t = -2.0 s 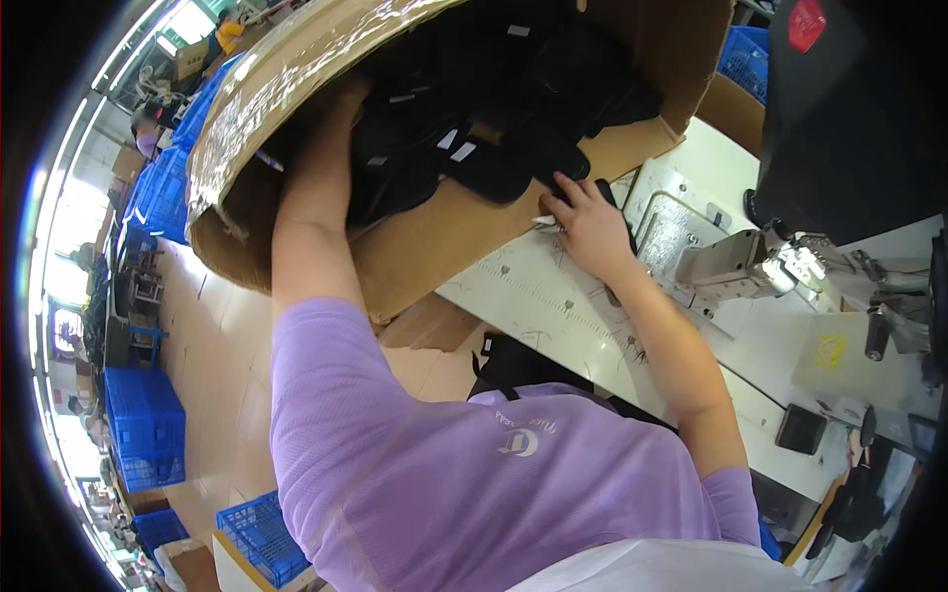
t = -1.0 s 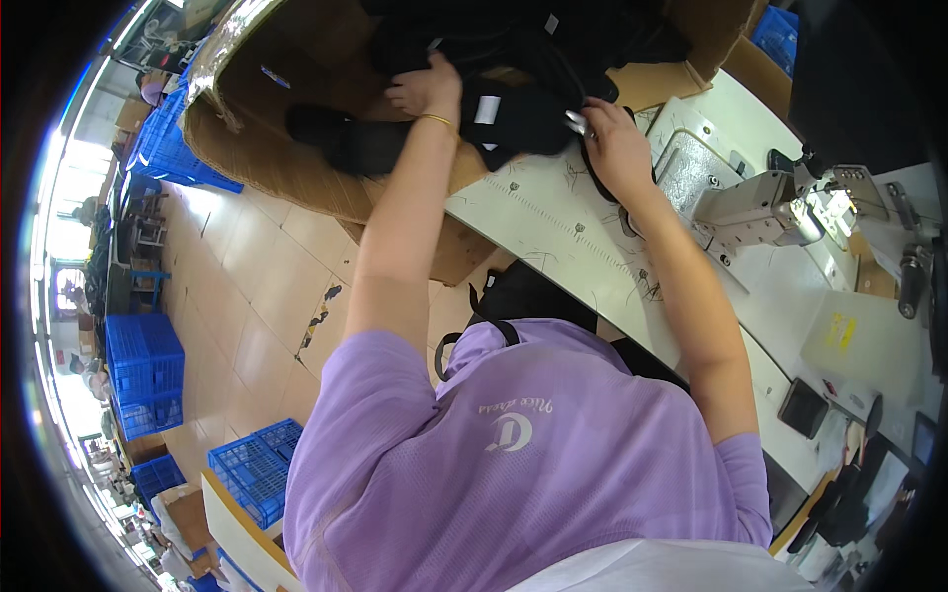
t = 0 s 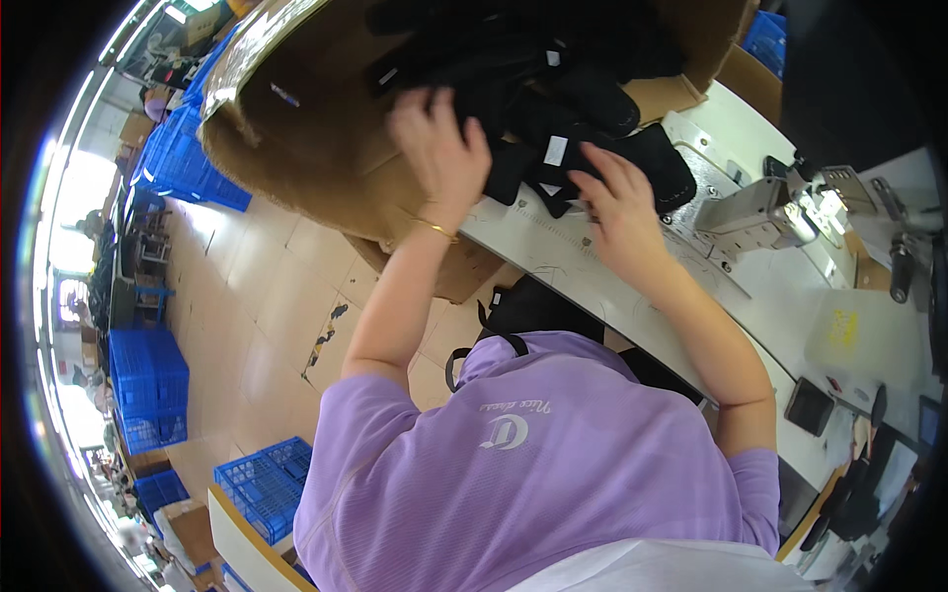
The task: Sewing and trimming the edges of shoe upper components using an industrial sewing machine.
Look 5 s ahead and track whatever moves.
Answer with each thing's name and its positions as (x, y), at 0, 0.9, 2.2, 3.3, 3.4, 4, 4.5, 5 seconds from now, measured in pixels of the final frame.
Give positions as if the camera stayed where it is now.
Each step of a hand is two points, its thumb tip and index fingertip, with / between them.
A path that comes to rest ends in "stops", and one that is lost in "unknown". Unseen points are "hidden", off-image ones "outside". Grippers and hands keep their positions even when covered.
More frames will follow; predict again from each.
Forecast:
metal thread snips: hidden hidden (739, 324) (780, 274) (782, 265) (791, 251) (797, 249) (800, 257)
black shoe tongue piece: hidden hidden (721, 228) (746, 200) (749, 193) (743, 162) (760, 186) (756, 174)
pile of black shoe tongues: (504, 74) (544, 42) stops
left hand: (470, 124)/(440, 95) (575, 199)/(574, 153) (748, 195)/(748, 190) (714, 191)/(751, 206) (716, 185)/(755, 197) (727, 197)/(763, 195) (747, 230)/(748, 205) (753, 244)/(782, 238)
right hand: (587, 209)/(573, 173) (676, 184)/(688, 160) (725, 286)/(727, 291) (766, 245)/(743, 272) (768, 235)/(742, 261) (781, 224)/(749, 228) (780, 224)/(751, 239) (786, 227)/(759, 253)

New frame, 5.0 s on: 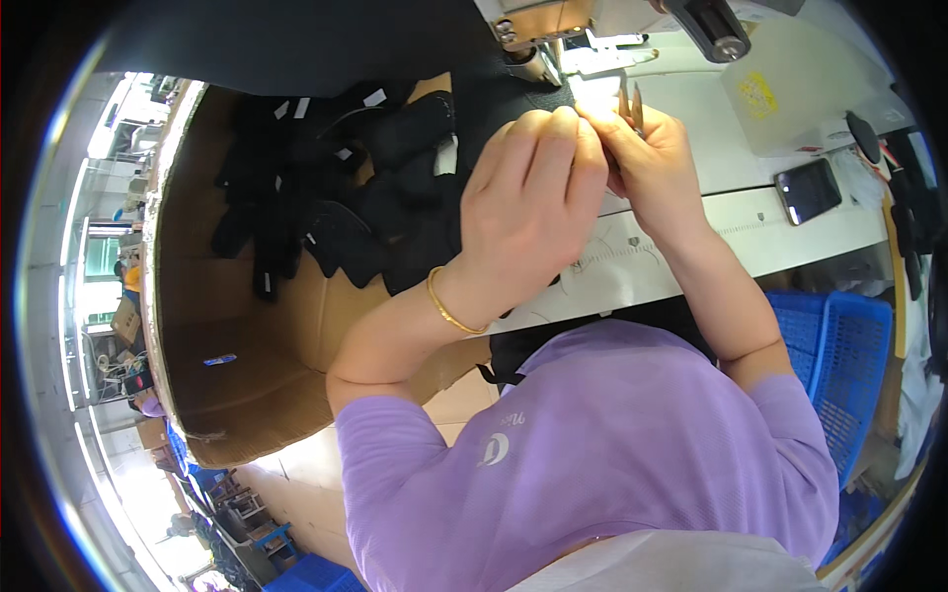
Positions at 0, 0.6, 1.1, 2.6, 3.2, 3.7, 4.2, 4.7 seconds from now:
metal thread snips: (631, 111) (651, 121) (597, 184) hidden hidden (622, 193) (637, 156) (628, 168)
black shoe tongue piece: (504, 104) (518, 107) (510, 213) (558, 238) hidden hidden hidden hidden
black shoe tongue piece: (507, 263) (507, 263) (507, 263) (507, 263) (488, 243) (522, 170) (539, 139) (532, 129)
left hand: (570, 161)/(581, 130) (553, 176)/(575, 149) (487, 178)/(495, 155) (537, 208)/(548, 197) (524, 280)/(525, 225) (470, 134)/(488, 112) (508, 71)/(519, 63) (506, 150)/(529, 124)
right hand: (586, 104)/(590, 155) (605, 116)/(583, 131) (583, 183)/(589, 173) (595, 209)/(587, 209) (615, 22)/(614, 36) (591, 188)/(589, 193) (583, 155)/(585, 179) (574, 164)/(581, 202)

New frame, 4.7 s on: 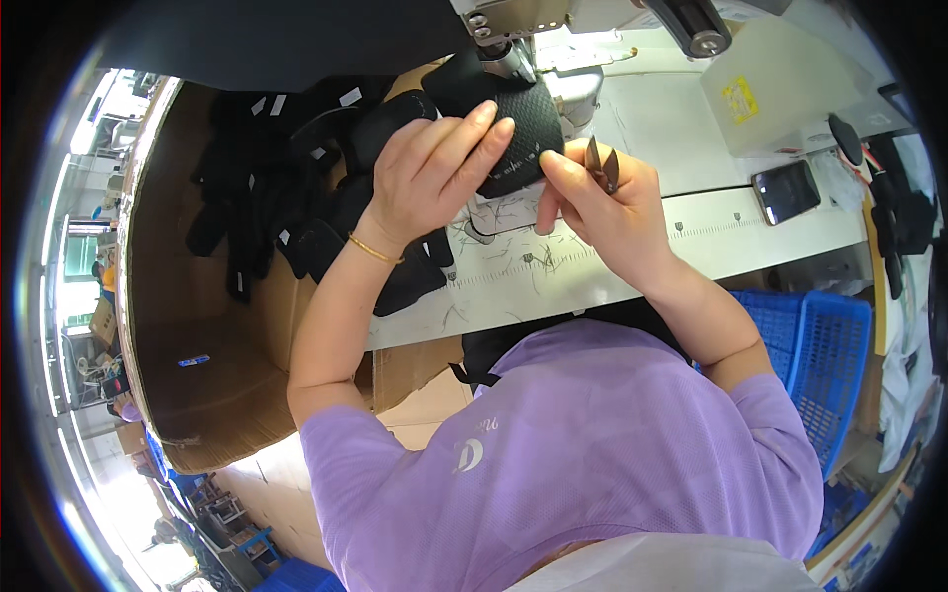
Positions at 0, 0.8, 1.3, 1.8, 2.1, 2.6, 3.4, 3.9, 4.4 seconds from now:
metal thread snips: (601, 166) (599, 115) (612, 111) (609, 109) (613, 113) (572, 168) (598, 182) (591, 182) (662, 45)
black shoe tongue piece: (504, 126) (476, 99) (505, 120) (475, 82) (489, 77) (467, 158) (523, 211) (525, 225) hidden
black shoe tongue piece: (407, 281) (407, 281) (407, 281) (407, 281) (407, 281) (407, 281) (407, 281) (407, 281) (374, 237)
left hand: (479, 147)/(503, 121) (512, 142)/(513, 111) (540, 187)/(549, 167) (532, 132)/(535, 107) (539, 143)/(538, 113) (463, 137)/(457, 109) (497, 174)/(499, 178) (505, 186)/(520, 186) (405, 272)/(399, 217)
right hand: (547, 162)/(553, 200) (550, 109)/(541, 154) (560, 108)/(559, 155) (559, 107)/(560, 155) (569, 112)/(557, 152) (574, 174)/(562, 177) (578, 192)/(570, 188) (573, 180)/(559, 188) (647, 72)/(653, 86)

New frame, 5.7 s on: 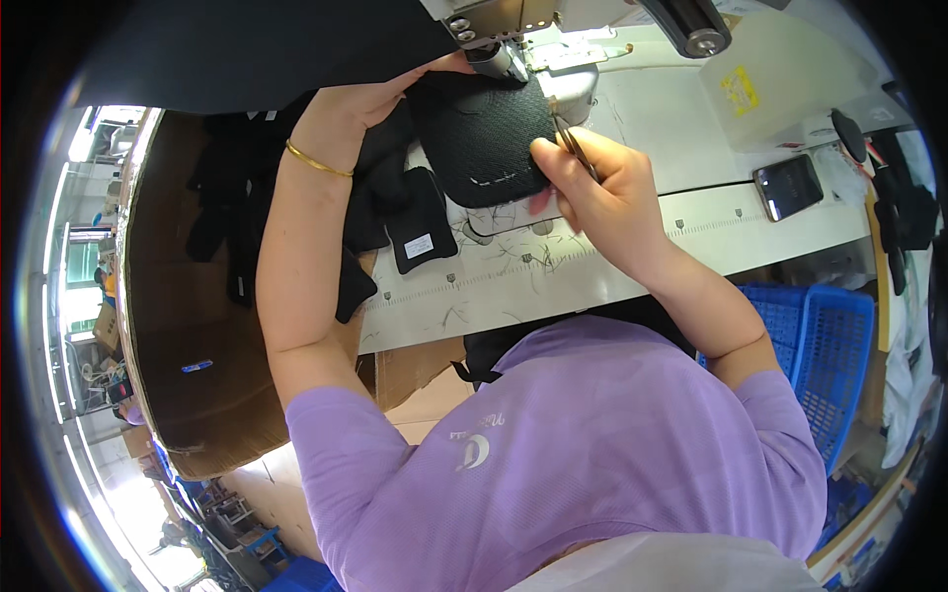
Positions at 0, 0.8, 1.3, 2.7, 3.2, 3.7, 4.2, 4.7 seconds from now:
metal thread snips: (575, 148) (572, 107) (578, 104) (592, 99) (595, 176) (593, 192) (591, 205) (585, 212)
black shoe tongue piece: (481, 136) (495, 124) (448, 98) (481, 116) (442, 135) (506, 244) (506, 211) (518, 235)
left hand: (451, 59)/(467, 55) (469, 126)/(497, 99) (497, 131)/(499, 97) (558, 190)/(571, 171) (461, 134)/(458, 109) (488, 206)/(510, 185) (465, 176)/(478, 175) (484, 193)/(498, 190)
right hand: (541, 146)/(549, 184) (536, 115)/(538, 166) (540, 109)/(531, 149) (562, 108)/(548, 150) (579, 151)/(553, 172) (543, 218)/(562, 190) (583, 179)/(557, 197) (571, 200)/(563, 212)

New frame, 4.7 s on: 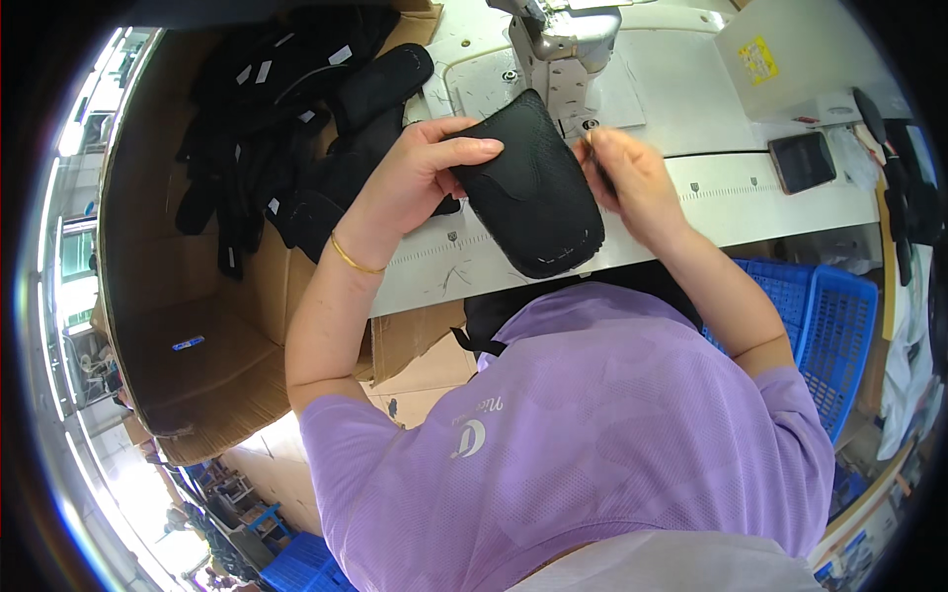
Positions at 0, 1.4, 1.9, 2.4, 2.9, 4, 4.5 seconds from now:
metal thread snips: (600, 167) (613, 86) (610, 113) (593, 57) (611, 52) (624, 44) (626, 148)
black shoe tongue piece: hidden (507, 85) (509, 78) (507, 54) (455, 30) (474, 20) (454, 67)
left hand: (491, 143)/(505, 142) (470, 2)/outside (484, 100)/(490, 60) (470, 66)/(505, 34) (517, 76)/(524, 41) (550, 84)/(556, 49) (473, 80)/(468, 45)
right hand: (585, 153)/(576, 167) (566, 87)/(580, 134) (567, 106)/(587, 156) (551, 56)/(543, 102) (562, 48)/(560, 97) (582, 48)/(579, 101) (596, 101)/(569, 118)

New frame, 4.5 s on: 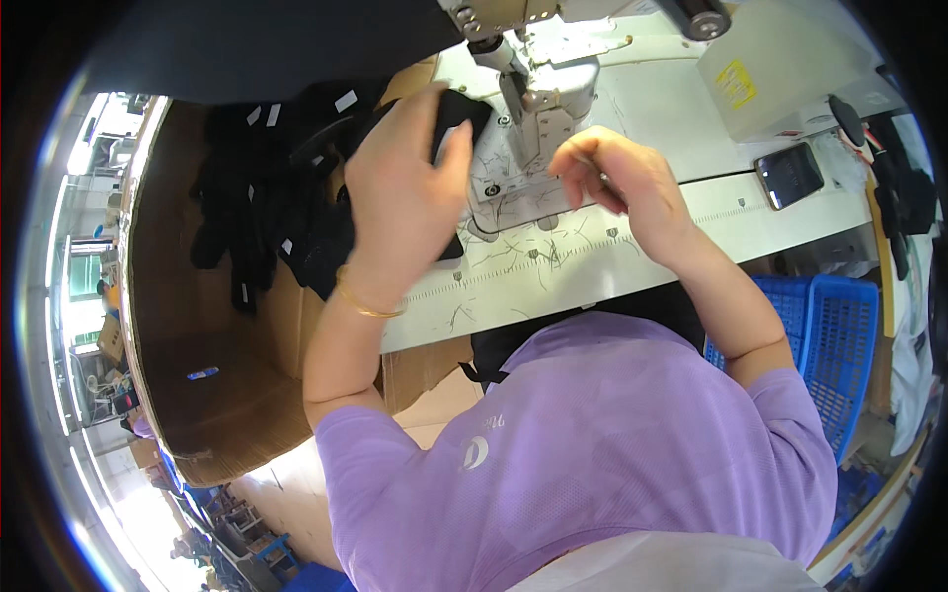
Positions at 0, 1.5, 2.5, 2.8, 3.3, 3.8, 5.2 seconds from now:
metal thread snips: (610, 189) (592, 213) (600, 114) (601, 132) (614, 181) (599, 210) (604, 216)
black shoe tongue piece: (452, 121) (560, 262) hidden hidden hidden hidden hidden
black shoe tongue piece: (437, 246) (437, 246) (496, 139) (506, 145) (535, 251) (534, 259) (552, 266)
left hand: (470, 132)/(463, 101) (520, 230)/(514, 205) (461, 55)/(472, 49) (458, 66)/(472, 56) (520, 278)/(518, 224) (525, 250)/(539, 214) (494, 210)/(528, 200)
right hand: (580, 148)/(558, 164) (588, 220)/(586, 226) (544, 126)/(562, 149) (562, 137)/(570, 174) (570, 194)/(573, 186) (563, 227)/(568, 194) (570, 212)/(590, 194)

